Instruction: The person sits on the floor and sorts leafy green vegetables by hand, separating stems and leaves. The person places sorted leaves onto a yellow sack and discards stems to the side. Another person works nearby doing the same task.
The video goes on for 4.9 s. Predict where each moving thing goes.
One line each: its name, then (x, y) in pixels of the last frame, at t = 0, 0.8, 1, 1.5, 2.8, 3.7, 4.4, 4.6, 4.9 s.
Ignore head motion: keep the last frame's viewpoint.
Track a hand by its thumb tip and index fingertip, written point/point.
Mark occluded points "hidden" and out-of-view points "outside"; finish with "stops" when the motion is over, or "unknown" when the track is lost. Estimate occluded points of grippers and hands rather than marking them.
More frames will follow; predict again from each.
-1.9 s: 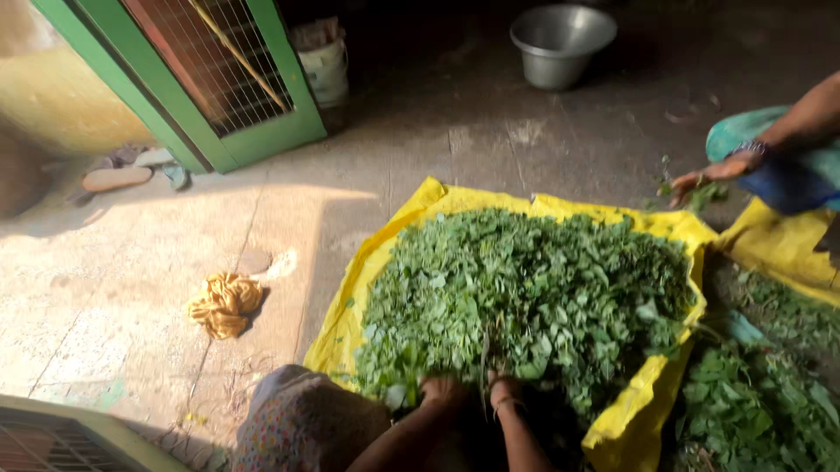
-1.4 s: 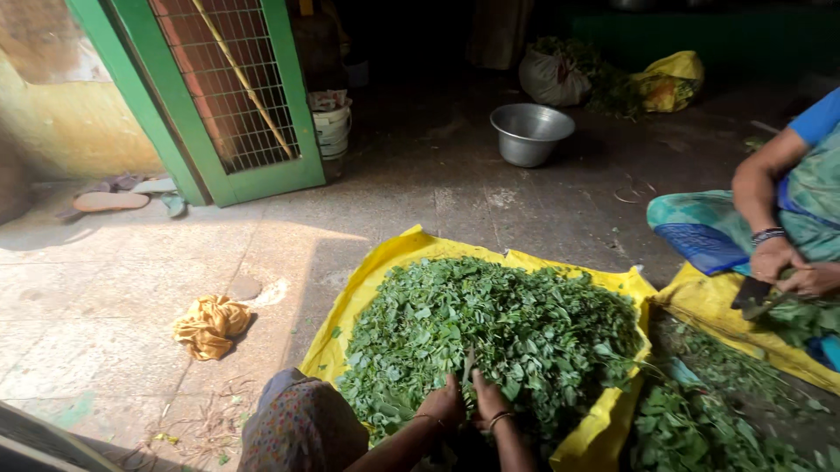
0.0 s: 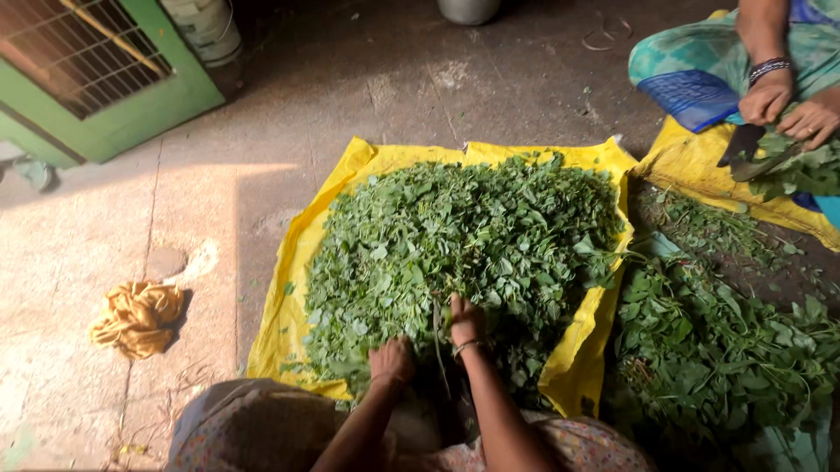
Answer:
handful of green leaves: (391, 354) (427, 364) (423, 350) (422, 341) (413, 363) (409, 361) (380, 384) (393, 384) (434, 369)
left hand: (405, 353)/(403, 351) (428, 372)/(421, 363) (416, 355)/(414, 346) (419, 357)/(418, 341) (423, 365)/(413, 359) (419, 367)/(412, 354) (408, 381)/(406, 379) (405, 376)/(405, 375) (423, 394)/(412, 377)
right hand: (454, 296)/(453, 313) (442, 330)/(446, 337) (438, 330)/(442, 335) (430, 315)/(432, 328) (458, 316)/(457, 316) (437, 326)/(444, 329) (441, 331)/(454, 341) (455, 314)/(459, 312) (456, 331)/(457, 342)

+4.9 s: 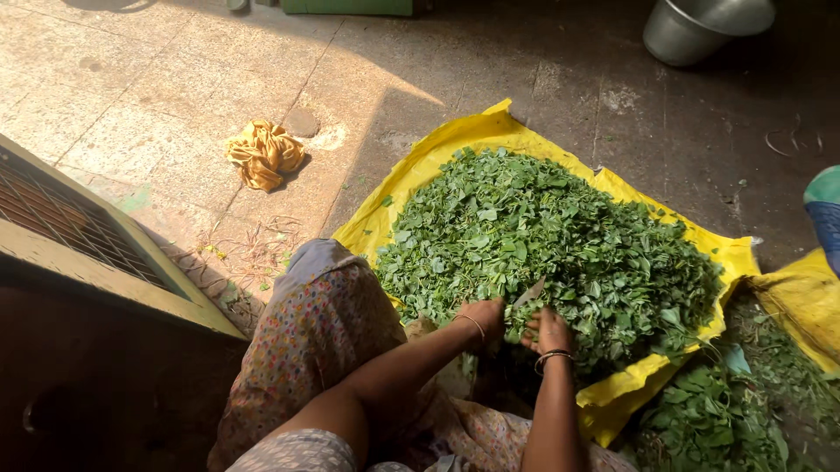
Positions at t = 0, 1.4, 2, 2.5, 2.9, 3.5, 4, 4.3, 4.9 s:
handful of green leaves: (509, 317) (460, 299) (525, 142) (419, 231) (490, 211) (483, 273) (488, 239) stops
left hand: (499, 329)/(495, 312) (485, 296)/(479, 295) (532, 157)/(526, 130) (428, 243)/(414, 221) (499, 232)/(489, 200) (486, 293)/(486, 264) (492, 261)/(487, 229) stops
right hand: (543, 301)/(532, 310) (529, 289)/(528, 295) (634, 266)/(625, 269) (472, 357)/(472, 341) (429, 297)/(424, 273) (485, 254)/(477, 250) outside (564, 288)/(545, 282) (490, 445)/(483, 438)

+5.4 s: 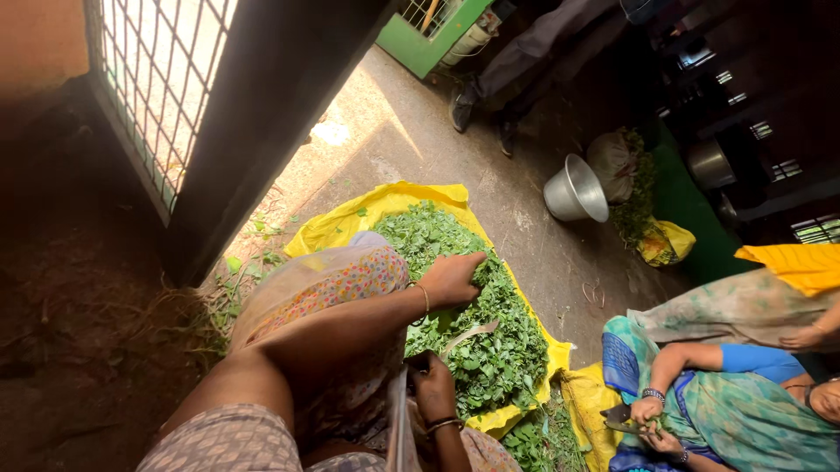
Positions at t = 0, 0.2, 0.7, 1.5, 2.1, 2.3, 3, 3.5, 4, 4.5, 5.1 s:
handful of green leaves: (478, 273) (479, 269) (453, 338) (429, 361) (426, 326) (379, 306) (422, 334) (434, 329) (377, 322) (415, 334) (422, 334)
left hand: (475, 288)/(479, 263) (474, 286)/(477, 261) (449, 350)/(458, 329) (421, 379)/(423, 361) (424, 321)/(423, 316) (389, 313)/(387, 311) (415, 360)/(444, 342) (444, 344)/(447, 320) (389, 334)/(387, 328) (417, 334)/(414, 332) (426, 335)/(422, 332)
right hand: (410, 367)/(408, 364) (395, 387)/(391, 381) (475, 390)/(465, 373) (452, 359)/(441, 365) (437, 325)/(428, 327) (431, 325)/(419, 335) (431, 334)/(420, 344) (456, 334)/(445, 337) (424, 343)/(419, 351) (422, 345)/(424, 333) (431, 343)/(429, 341)

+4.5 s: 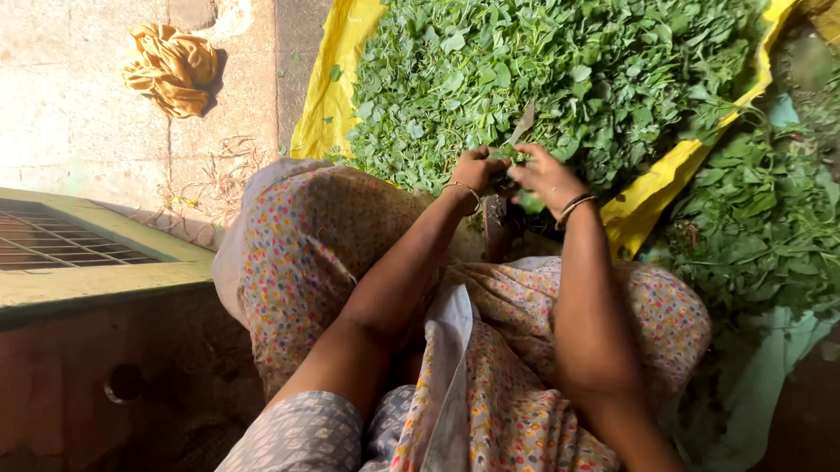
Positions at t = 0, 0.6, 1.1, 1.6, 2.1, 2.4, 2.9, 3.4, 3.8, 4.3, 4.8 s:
handful of green leaves: (503, 160) (513, 151) (568, 41) hidden hidden hidden hidden hidden hidden hidden hidden
bunch of leafy greens with stems: (738, 252) (738, 252) (738, 252) (738, 252) (738, 252) (743, 247) (701, 346) outside (610, 335) (589, 315) (599, 310)
left hand: (506, 158)/(503, 156) (518, 149)/(513, 148) (533, 97)/(509, 56) (474, 68)/(479, 13) (304, 84)/(293, 66) (278, 100)/(269, 86) (267, 123)/(263, 110) (316, 132)/(302, 106) (600, 223)/(602, 203) (602, 219)/(588, 206) (615, 223)/(618, 213)
right hand: (513, 170)/(514, 150) (531, 153)/(529, 151) (589, 105)/(619, 68) (767, 151)/(779, 136) (657, 290)/(659, 288) (692, 235)/(703, 238) (654, 284)/(679, 291) outside (651, 211)/(618, 195) (642, 218)/(615, 202) (723, 213)/(660, 189)

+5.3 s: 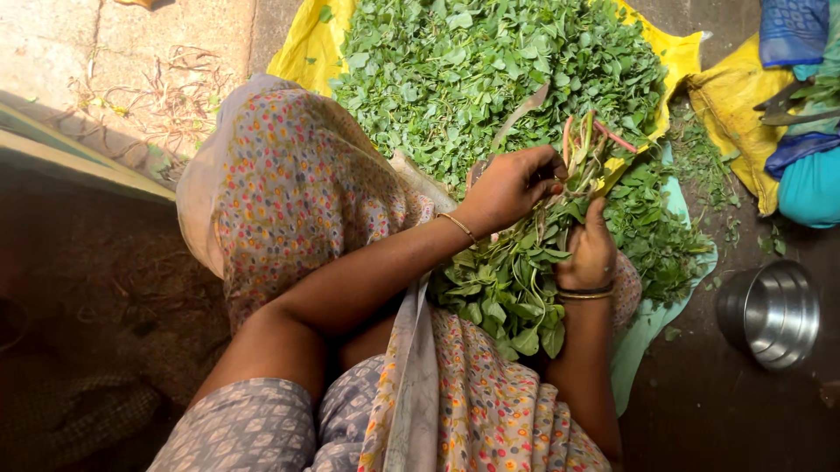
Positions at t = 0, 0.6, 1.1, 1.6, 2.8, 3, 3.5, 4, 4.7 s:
bunch of leafy greens with stems: (532, 249) (530, 235) (535, 237) (500, 205) (500, 152) (529, 180) (576, 259) (628, 350) (679, 384)
left hand: (559, 187)/(554, 171) (557, 194)/(546, 177) (543, 174)/(539, 177) (496, 141)/(489, 133) (400, 19)/(395, 22) outside (590, 204)/(591, 192) (640, 272)/(631, 279) (658, 302)/(663, 305)
right hand: (606, 204)/(579, 186) (541, 206)/(565, 173) (607, 185)/(569, 176) (535, 144)/(519, 153) (552, 122)/(544, 109) (604, 132)/(582, 113) (605, 206)/(605, 186) (663, 336)/(684, 306) (685, 388)/(703, 350)

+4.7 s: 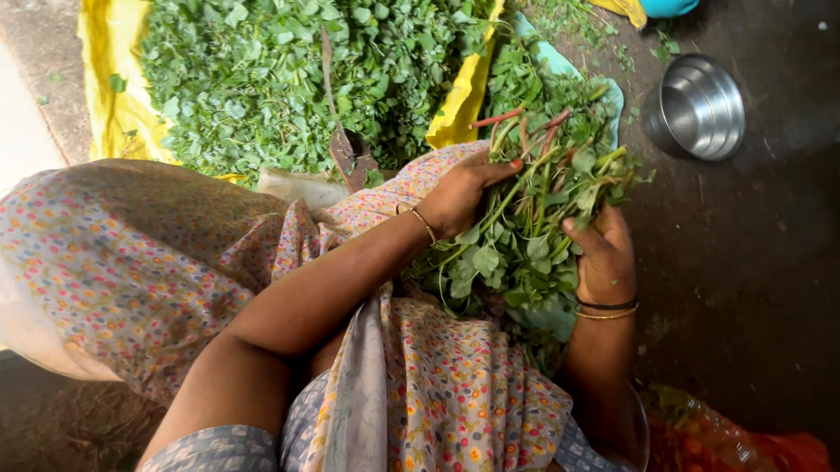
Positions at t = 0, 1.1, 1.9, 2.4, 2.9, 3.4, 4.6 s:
bunch of leafy greens with stems: (532, 216) (534, 227) (539, 235) (525, 230) (529, 235) (512, 227) (502, 211)
left hand: (513, 162)/(524, 162) (521, 200)/(532, 180) (535, 211)/(538, 182) (524, 211)/(524, 176) (540, 221)/(541, 145) (495, 157)/(481, 113) (500, 199)/(506, 178)
right hand: (571, 222)/(575, 180) (551, 224)/(581, 183) (582, 212)/(608, 178) (536, 212)/(564, 185) (559, 207)/(578, 184) (643, 203)/(697, 174) (548, 197)/(556, 171)

